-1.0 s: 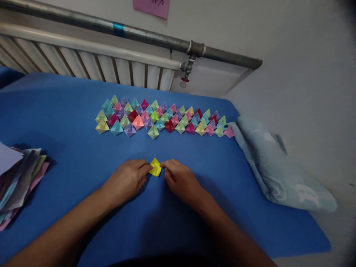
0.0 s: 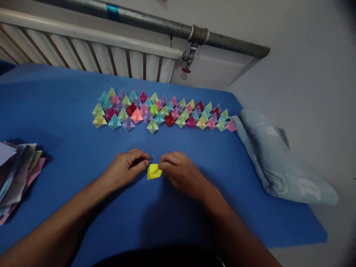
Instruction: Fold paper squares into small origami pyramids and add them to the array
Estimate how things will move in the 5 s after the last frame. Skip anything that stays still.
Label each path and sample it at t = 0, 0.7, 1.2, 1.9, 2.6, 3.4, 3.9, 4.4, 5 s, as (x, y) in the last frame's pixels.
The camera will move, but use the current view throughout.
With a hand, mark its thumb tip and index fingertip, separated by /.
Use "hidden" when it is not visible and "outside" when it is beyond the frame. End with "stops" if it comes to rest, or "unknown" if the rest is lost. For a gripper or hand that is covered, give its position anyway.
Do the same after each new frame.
left hand: (148, 160)/(151, 160) (146, 166)/(155, 169) (149, 170)/(154, 171) (149, 168)/(157, 167) (149, 169)/(157, 166) (148, 170)/(155, 170) (148, 171)/(155, 173) unknown
right hand: (164, 167)/(159, 171) (167, 180)/(160, 177) (168, 180)/(158, 173) (167, 178)/(159, 171) (168, 177)/(161, 170) (168, 175)/(160, 170) (169, 178)/(159, 174) (167, 177)/(161, 177) (175, 147)/(170, 148)

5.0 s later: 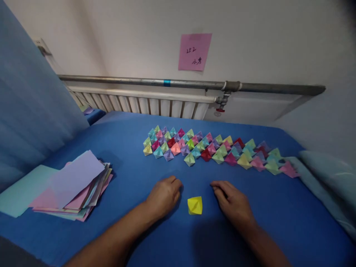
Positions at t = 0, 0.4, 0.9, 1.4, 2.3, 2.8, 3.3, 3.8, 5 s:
bright yellow origami pyramid: (195, 205) (195, 205) (196, 208) (190, 205) (187, 205) (184, 204) (183, 204) (183, 207) (181, 172)
left hand: (176, 189)/(182, 189) (178, 190)/(182, 191) (179, 190)/(181, 191) (176, 189)/(179, 190) (181, 202)/(178, 203) (181, 197)/(179, 201) (180, 197)/(178, 201) (180, 201)/(178, 201) (177, 179)/(177, 182)
right hand: (216, 186)/(210, 187) (214, 196)/(206, 197) (207, 204)/(200, 205) (205, 204)/(200, 204) (197, 210)/(184, 204) (192, 209)/(183, 203) (191, 208)/(182, 201) (193, 214)/(188, 215) (202, 191)/(200, 191)

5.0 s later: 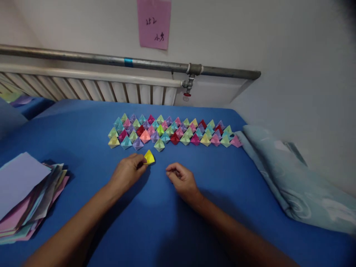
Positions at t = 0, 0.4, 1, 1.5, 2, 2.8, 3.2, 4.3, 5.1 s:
bright yellow origami pyramid: (149, 157) (150, 144) stops
left hand: (145, 165)/(145, 167) (147, 149)/(147, 151) (142, 158)/(144, 156) (147, 157)/(150, 153) (147, 157)/(149, 156) (147, 152)/(147, 151) (147, 152)/(147, 151) (147, 152)/(147, 151) (144, 155)/(145, 157)
right hand: (167, 171)/(166, 172) (169, 172)/(167, 174) (168, 175)/(165, 177) (167, 177)/(163, 178) (168, 171)/(165, 173) (160, 150)/(158, 150) (160, 151)/(158, 152) (159, 151)/(162, 149) (169, 156)/(163, 156)

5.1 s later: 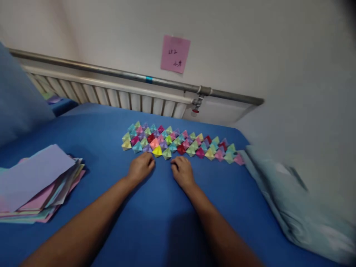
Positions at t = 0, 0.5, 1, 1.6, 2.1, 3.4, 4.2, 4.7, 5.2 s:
lavender paper square: (36, 174) (36, 174) (36, 174) (50, 162) (55, 159) (147, 216) (150, 234) (155, 231) (152, 213)
left hand: (152, 160)/(153, 163) (146, 173)/(147, 176) (73, 190)/(80, 182) (47, 182)/(52, 180) (17, 187)/(27, 188) (124, 222)/(118, 219) (129, 233)/(128, 218) (131, 251)/(140, 217) (145, 224)/(144, 215)
right hand: (174, 165)/(169, 164) (175, 177)/(171, 175) (174, 186)/(170, 183) (173, 187)/(170, 184) (173, 187)/(170, 185) (168, 226)/(170, 224) (172, 244)/(176, 234) (174, 247)/(176, 232) (172, 250)/(170, 233)

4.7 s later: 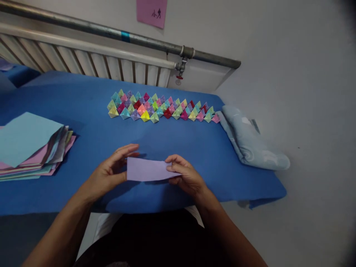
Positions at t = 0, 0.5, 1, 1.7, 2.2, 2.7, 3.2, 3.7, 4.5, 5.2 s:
lavender paper square: (151, 170) (148, 161) (157, 162) (156, 161) (155, 158) (156, 158) (155, 157) (155, 160) (164, 168) (164, 174)
left hand: (134, 171)/(138, 152) (143, 159)/(141, 156) (143, 163)/(141, 152) (155, 174)/(160, 171) (157, 169)/(155, 169) (156, 168)/(152, 169) (155, 167)/(161, 163) (143, 178)/(153, 169) (156, 174)/(157, 176) (157, 177)/(162, 178)
right hand: (166, 167)/(167, 162) (165, 169)/(163, 163) (168, 167)/(168, 157) (173, 177)/(166, 171) (172, 169)/(171, 171) (172, 168)/(174, 172) (171, 169)/(171, 169) (171, 169)/(167, 163) (168, 178)/(167, 160) (166, 168)/(159, 156)

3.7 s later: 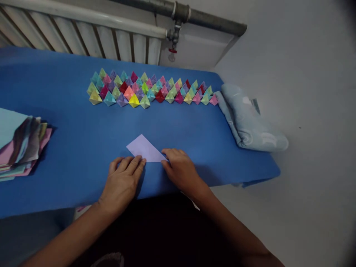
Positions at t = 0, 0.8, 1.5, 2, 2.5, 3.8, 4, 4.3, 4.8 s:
lavender paper square: (145, 151) (153, 159) (156, 164) (157, 162) (156, 161) (154, 157) stops
left hand: (134, 170)/(145, 160) (146, 168)/(147, 168) (149, 168)/(154, 169) (154, 173)/(156, 170) (153, 172)/(156, 169) (154, 164)/(149, 168) (153, 163)/(149, 167) (150, 165)/(157, 159) (140, 175)/(154, 168)
right hand: (164, 159)/(160, 153) (159, 171)/(157, 151) (159, 158)/(151, 146) (172, 164)/(169, 163) (169, 170)/(162, 165) (169, 160)/(172, 163) (169, 160)/(172, 163) (169, 160)/(172, 162) (165, 159)/(162, 151)

